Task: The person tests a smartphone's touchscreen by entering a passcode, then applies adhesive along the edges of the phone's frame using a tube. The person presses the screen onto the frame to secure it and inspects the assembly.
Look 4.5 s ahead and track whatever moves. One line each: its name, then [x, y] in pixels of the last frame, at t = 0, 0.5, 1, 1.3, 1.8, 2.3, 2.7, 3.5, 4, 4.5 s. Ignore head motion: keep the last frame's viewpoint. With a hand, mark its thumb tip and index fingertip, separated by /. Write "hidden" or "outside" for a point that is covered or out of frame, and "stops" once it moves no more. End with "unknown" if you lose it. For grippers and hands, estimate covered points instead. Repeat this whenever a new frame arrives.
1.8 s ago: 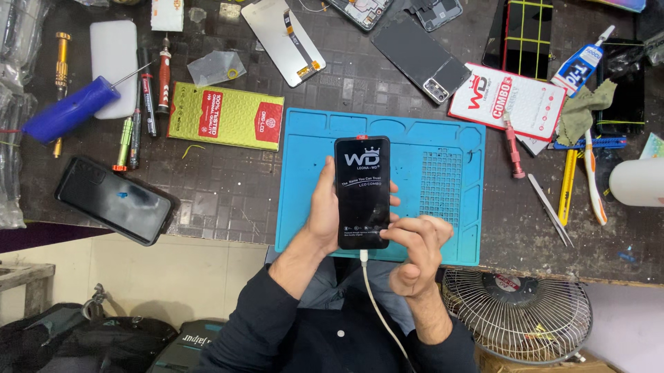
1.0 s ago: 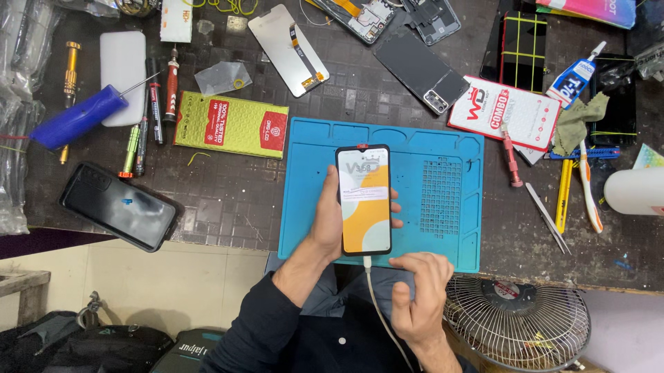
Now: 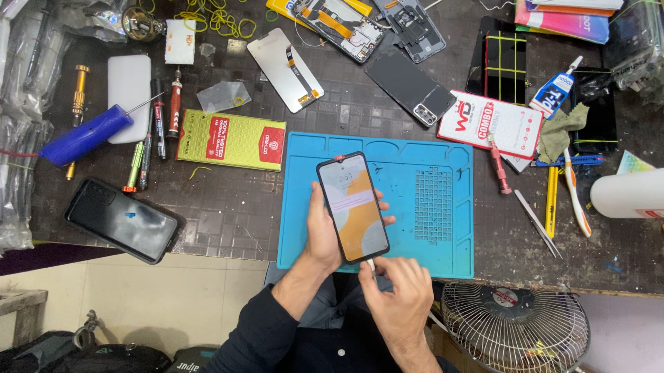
smartphone with WD replacement screen: [353, 207] [353, 208] [346, 213] [365, 221] [372, 235] [372, 237] [376, 239] [357, 245] [359, 230] [370, 234]
white charging cable: [371, 267] [374, 271] [418, 263] [416, 282] [423, 287] [422, 288] [426, 291] [416, 307] [432, 300] hidden
left hand: [312, 182]/[368, 177] [315, 183]/[368, 177] [313, 185]/[360, 182] [365, 210]/[357, 190] [370, 222]/[358, 200] [360, 219]/[353, 202] [368, 232]/[359, 205] [356, 212]/[387, 207] [373, 210]/[371, 202] [385, 231]/[384, 207]
right hand: [364, 266]/[375, 268] [366, 266]/[376, 269] [413, 263]/[414, 257] [392, 290]/[406, 260] [419, 293]/[409, 273] [427, 294]/[407, 274] [411, 297]/[413, 278] [409, 307]/[412, 292] [439, 316]/[444, 311] [427, 302]/[442, 313]

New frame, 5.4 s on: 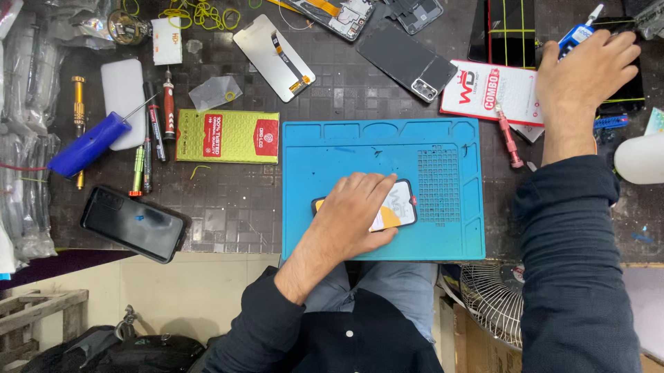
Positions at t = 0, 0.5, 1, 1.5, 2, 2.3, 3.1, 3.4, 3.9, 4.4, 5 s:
blue and white glue tube: [576, 38] [622, 13] [422, 228] [414, 235] [413, 232] [414, 236] [422, 237] [424, 233] [442, 236] [550, 242] [504, 236]
small white glue cap: [596, 12] outside hidden hidden hidden hidden [382, 241] [372, 237] [389, 235] [274, 187] [308, 121]
left hand: [392, 231]/[392, 176] [391, 230]/[390, 183] [398, 250]/[399, 222] [391, 257]/[390, 228] [397, 257]/[391, 230] [401, 257]/[397, 225] [401, 256]/[403, 228] [392, 250]/[392, 217] [396, 250]/[394, 235] [288, 191]/[286, 181] [320, 152]/[306, 111]
right hand: [559, 51]/[605, 40] [628, 23]/[624, 19] [422, 225]/[431, 195] [428, 215]/[396, 219] [450, 217]/[405, 233] [433, 220]/[420, 236] [455, 236]/[417, 249] [452, 226]/[414, 232] [465, 224]/[436, 242] [579, 230]/[546, 235] [515, 231]/[494, 225]

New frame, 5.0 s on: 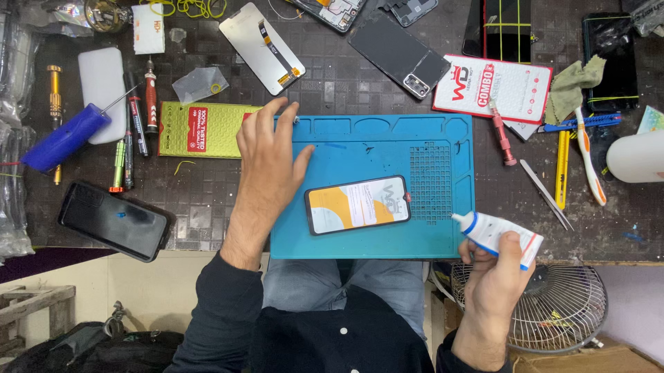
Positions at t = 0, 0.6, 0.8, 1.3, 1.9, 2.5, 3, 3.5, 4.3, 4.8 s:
blue and white glue tube: [500, 237] [469, 236] [462, 239] [445, 257] [461, 267] [420, 207] [414, 205] [466, 205] [483, 218] [461, 239]
small white glue cap: [294, 118] [305, 95] stops
left hand: [310, 148]/[294, 105] [403, 243]/[401, 219] [400, 236]/[397, 225] [390, 237]/[386, 229] [349, 224]/[345, 219] [357, 202]/[337, 173] [369, 231]/[372, 176] [379, 230]/[383, 171] [355, 241]/[351, 175] [344, 242]/[342, 175]
right hand: [511, 231]/[489, 224] [476, 230]/[458, 225] [468, 232]/[451, 229] [440, 252]/[435, 247] [455, 258]/[444, 249] [408, 206]/[424, 193] [404, 206]/[421, 196] [459, 187]/[449, 200] [499, 197]/[470, 201] [482, 225]/[445, 226]

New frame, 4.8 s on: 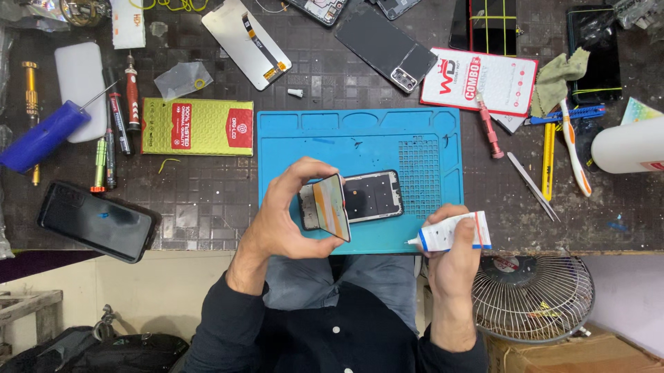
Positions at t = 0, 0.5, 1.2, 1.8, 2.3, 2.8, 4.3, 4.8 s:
blue and white glue tube: [453, 234] [413, 221] [388, 223] [377, 224] [375, 222] [374, 221] [388, 214] [389, 213]
left hand: [337, 240]/[333, 173] [333, 192]/[357, 174] [343, 189]/[354, 189] [332, 191]/[345, 190] [331, 190]/[345, 187] [330, 189]/[342, 189] stops
right hand: [473, 220]/[438, 222] [410, 221]/[399, 204] [377, 219]/[366, 206] [365, 221]/[354, 196] [363, 218]/[351, 199] [365, 220]/[355, 195] [395, 214]/[381, 197] [399, 214]/[384, 197]

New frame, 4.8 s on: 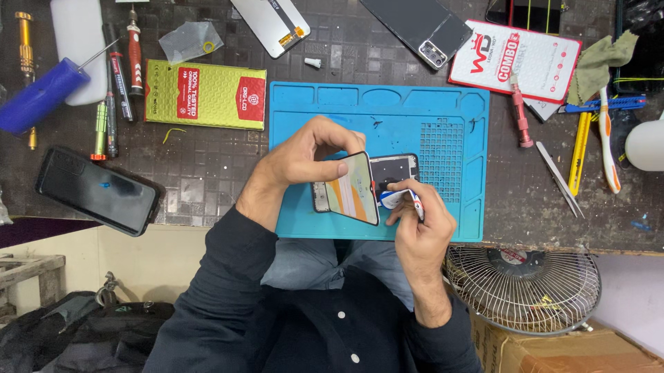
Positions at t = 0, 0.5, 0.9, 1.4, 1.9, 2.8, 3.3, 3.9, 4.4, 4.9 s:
blue and white glue tube: [403, 201] [414, 199] [421, 199] [427, 199] [434, 198] [449, 198] [452, 197] [454, 196] [436, 191] [375, 191]
left hand: [340, 174]/[353, 174] [341, 177]/[352, 174] [342, 177]/[349, 175] [341, 177]/[350, 176] [342, 177]/[351, 175] [342, 177]/[349, 175] [340, 176]/[349, 175] [337, 177]/[350, 175] [335, 180]/[349, 177] [326, 183]/[347, 181]
right hand: [412, 203]/[399, 183] [422, 195]/[410, 184] [430, 191]/[418, 184] [434, 190]/[422, 184] [444, 189]/[431, 183] [456, 188]/[448, 183] [463, 186]/[451, 184] [466, 185]/[455, 182] [440, 191]/[444, 175] [377, 198]/[379, 179]

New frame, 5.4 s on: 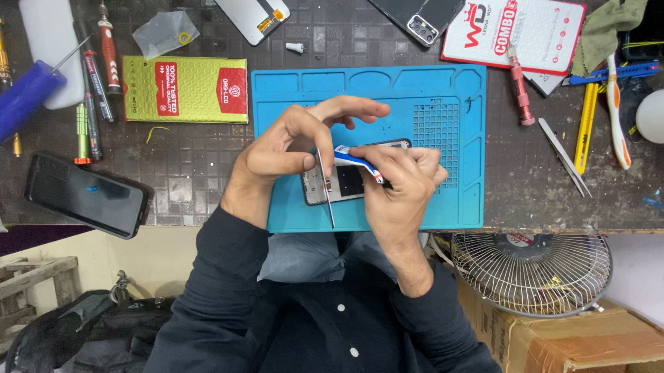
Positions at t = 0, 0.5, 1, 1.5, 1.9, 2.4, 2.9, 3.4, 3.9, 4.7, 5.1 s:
blue and white glue tube: [358, 164] [356, 163] [360, 162] [368, 161] [378, 158] [383, 159] [392, 159] [401, 156] [408, 156] [417, 154] [422, 153]
right hand: [362, 166]/[354, 152] [358, 166]/[353, 151] [364, 165]/[357, 152] [368, 163]/[365, 151] [378, 160]/[376, 148] [383, 159]/[382, 149] [388, 159]/[390, 149] [395, 157]/[401, 148] [404, 158]/[408, 146] [414, 156]/[419, 146] [419, 155]/[423, 144]

